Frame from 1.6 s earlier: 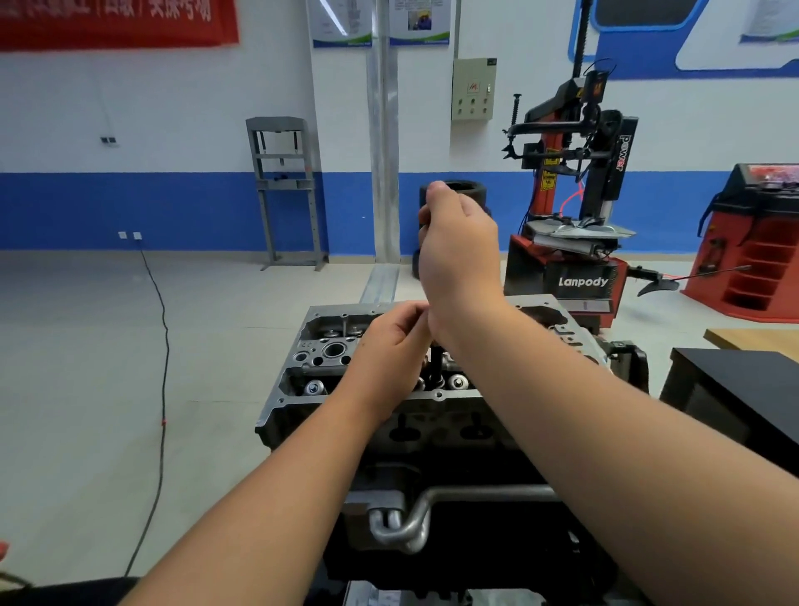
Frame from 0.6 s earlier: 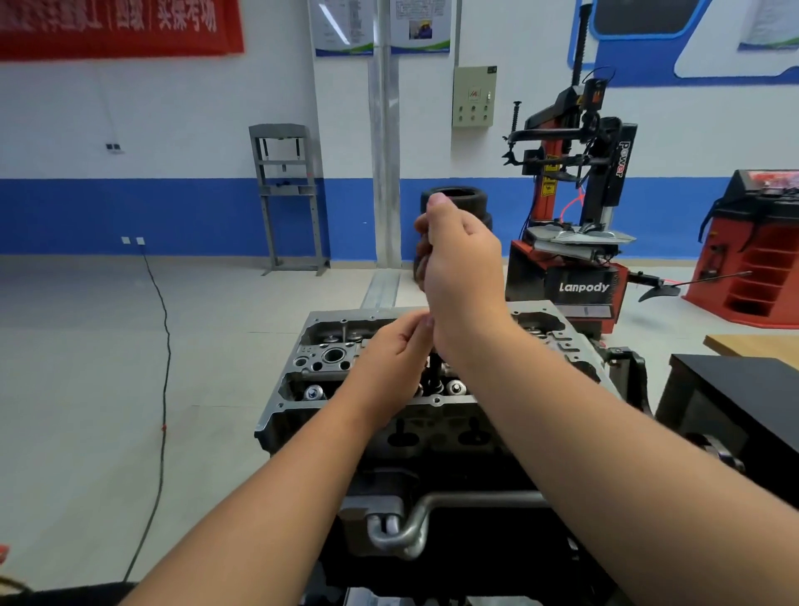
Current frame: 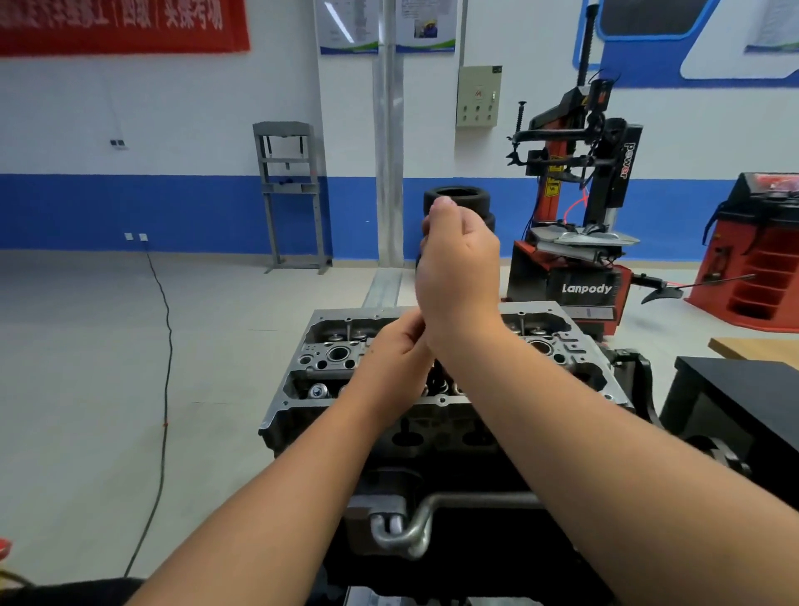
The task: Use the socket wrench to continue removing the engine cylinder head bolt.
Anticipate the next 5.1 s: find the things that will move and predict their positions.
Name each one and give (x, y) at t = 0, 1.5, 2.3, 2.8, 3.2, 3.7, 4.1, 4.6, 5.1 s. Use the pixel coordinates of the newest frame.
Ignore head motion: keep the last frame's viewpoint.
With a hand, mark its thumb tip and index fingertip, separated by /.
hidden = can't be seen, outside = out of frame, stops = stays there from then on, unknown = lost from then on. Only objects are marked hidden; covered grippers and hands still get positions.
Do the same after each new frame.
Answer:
chrome socket extension bar with black bit: (438, 371) (435, 286) (446, 289) (440, 295) (437, 287) (443, 287) (439, 292) (447, 296) (446, 295)
left hand: (448, 325)/(460, 349) (471, 304)/(452, 333) (452, 300)/(470, 309) (464, 316)/(467, 320) (458, 305)/(447, 317) (455, 306)/(456, 313) (449, 306)/(464, 320) (435, 297)/(462, 315) (445, 300)/(463, 317)
right hand: (437, 211)/(428, 248) (392, 211)/(448, 221) (435, 197)/(416, 212) (426, 185)/(419, 236) (437, 176)/(411, 216) (433, 192)/(423, 213) (416, 200)/(421, 233) (420, 197)/(437, 226) (424, 194)/(437, 234)

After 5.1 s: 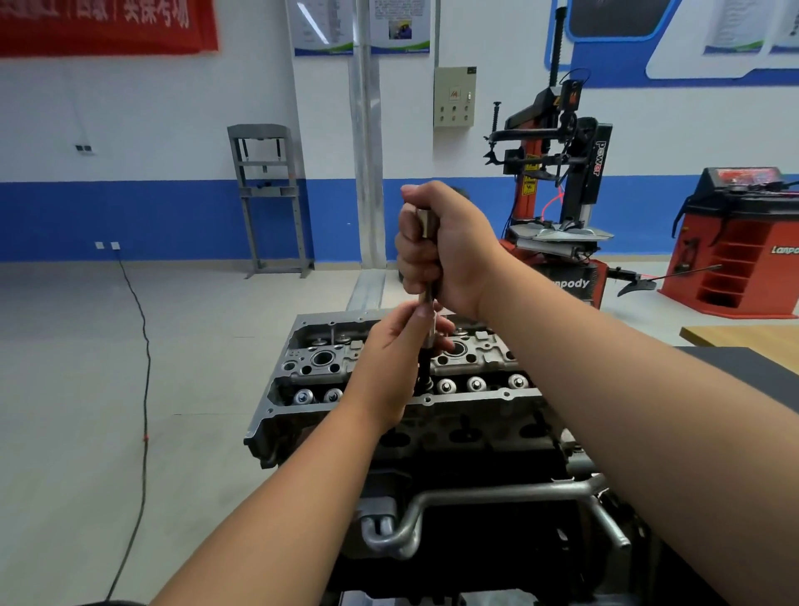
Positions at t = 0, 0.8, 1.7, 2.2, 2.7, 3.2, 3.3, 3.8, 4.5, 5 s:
left hand: (427, 300)/(445, 316) (449, 315)/(431, 322) (444, 325)/(440, 318) (449, 330)/(444, 320) (448, 323)/(438, 315) (447, 316)/(440, 310) (446, 325)/(426, 317) (447, 324)/(426, 319) (444, 315)/(437, 315) (446, 317)/(444, 317)
right hand: (402, 196)/(416, 235) (402, 192)/(387, 224) (389, 205)/(404, 229) (404, 202)/(407, 229) (401, 196)/(402, 232) (402, 192)/(412, 229) (407, 189)/(403, 229) (406, 190)/(388, 227) (401, 200)/(418, 227) (402, 196)/(422, 228)

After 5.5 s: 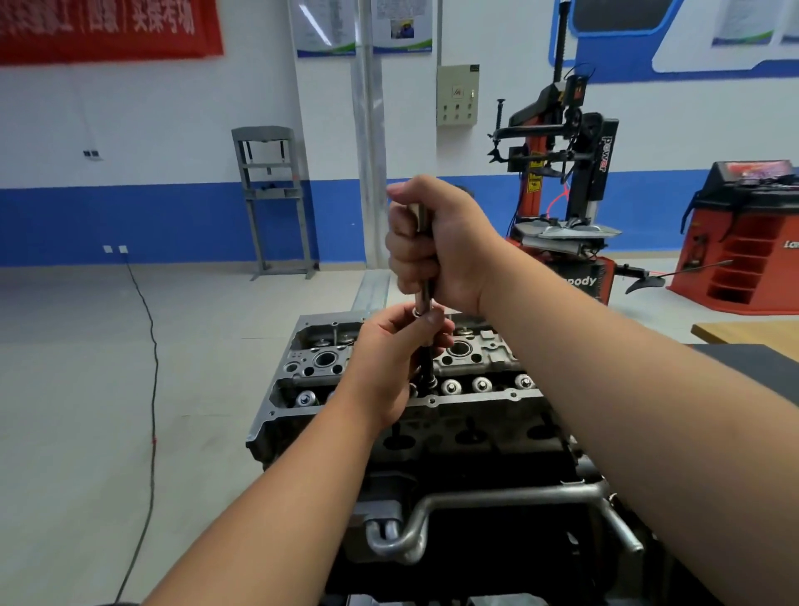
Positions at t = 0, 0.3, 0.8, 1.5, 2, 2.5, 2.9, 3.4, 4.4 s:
left hand: (445, 316)/(449, 322) (456, 329)/(432, 323) (455, 320)/(430, 323) (441, 302)/(451, 313) (460, 319)/(438, 318) (451, 321)/(453, 324) (443, 312)/(454, 315) (460, 325)/(432, 321) (432, 303)/(448, 311)
right hand: (390, 194)/(417, 231) (398, 200)/(395, 228) (410, 188)/(405, 223) (400, 191)/(425, 223) (403, 200)/(400, 225) (397, 190)/(428, 223) (398, 192)/(428, 223) (401, 198)/(393, 222) (410, 181)/(415, 218)

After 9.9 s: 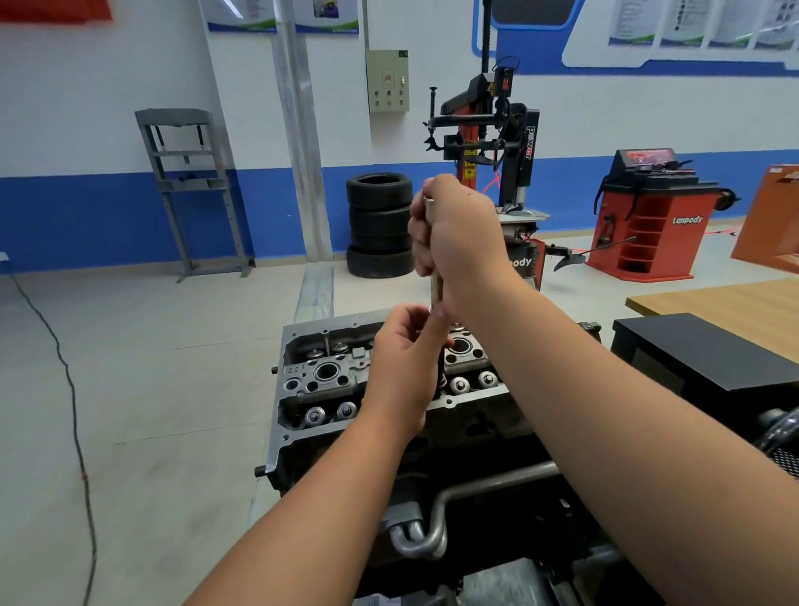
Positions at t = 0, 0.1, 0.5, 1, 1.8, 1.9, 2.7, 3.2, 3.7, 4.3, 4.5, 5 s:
chrome socket extension bar with black bit: (437, 291) (438, 292) (437, 286) (438, 287) (441, 293) (443, 298) (440, 285) (442, 289) (448, 298) stops
left hand: (450, 298)/(447, 318) (440, 304)/(459, 320) (442, 299)/(453, 317) (447, 305)/(450, 315) (443, 304)/(468, 318) (447, 305)/(471, 320) (453, 310)/(449, 320) (446, 295)/(461, 326) (450, 303)/(469, 324) (443, 305)/(467, 326) (451, 303)/(457, 317) (447, 306)/(468, 323)
right hand: (424, 198)/(418, 218) (417, 187)/(423, 219) (431, 176)/(423, 210) (442, 166)/(430, 215) (470, 166)/(422, 217) (458, 171)/(436, 212) (442, 175)/(416, 210) (438, 172)/(429, 216) (425, 187)/(433, 221) (432, 192)/(440, 229) (444, 177)/(425, 221) (428, 186)/(434, 223)

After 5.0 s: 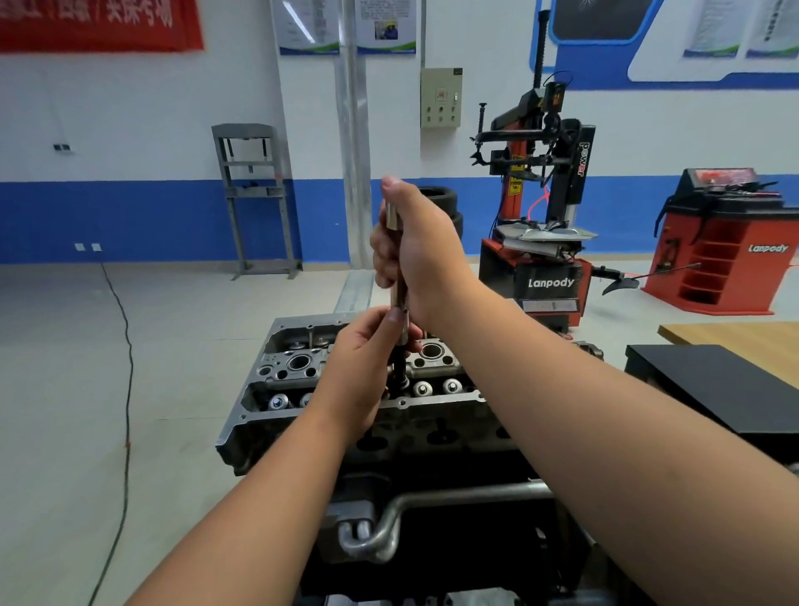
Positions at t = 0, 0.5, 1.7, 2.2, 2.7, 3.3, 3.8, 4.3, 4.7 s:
chrome socket extension bar with black bit: (398, 295) (395, 299) (396, 287) (397, 294) (398, 296) (400, 299) (402, 295) (398, 292) (391, 263)
left hand: (402, 306)/(423, 324) (394, 302)/(419, 321) (408, 306)/(404, 321) (399, 308)/(419, 320) (395, 310)/(420, 323) (394, 309)/(419, 313) (397, 308)/(422, 318) (401, 299)/(419, 311) (405, 300)/(411, 316)
right hand: (378, 186)/(381, 222) (357, 197)/(377, 227) (382, 192)/(376, 222) (366, 189)/(381, 216) (374, 169)/(382, 229) (377, 174)/(382, 214) (423, 163)/(375, 223) (396, 194)/(374, 227) (382, 271)/(382, 278)

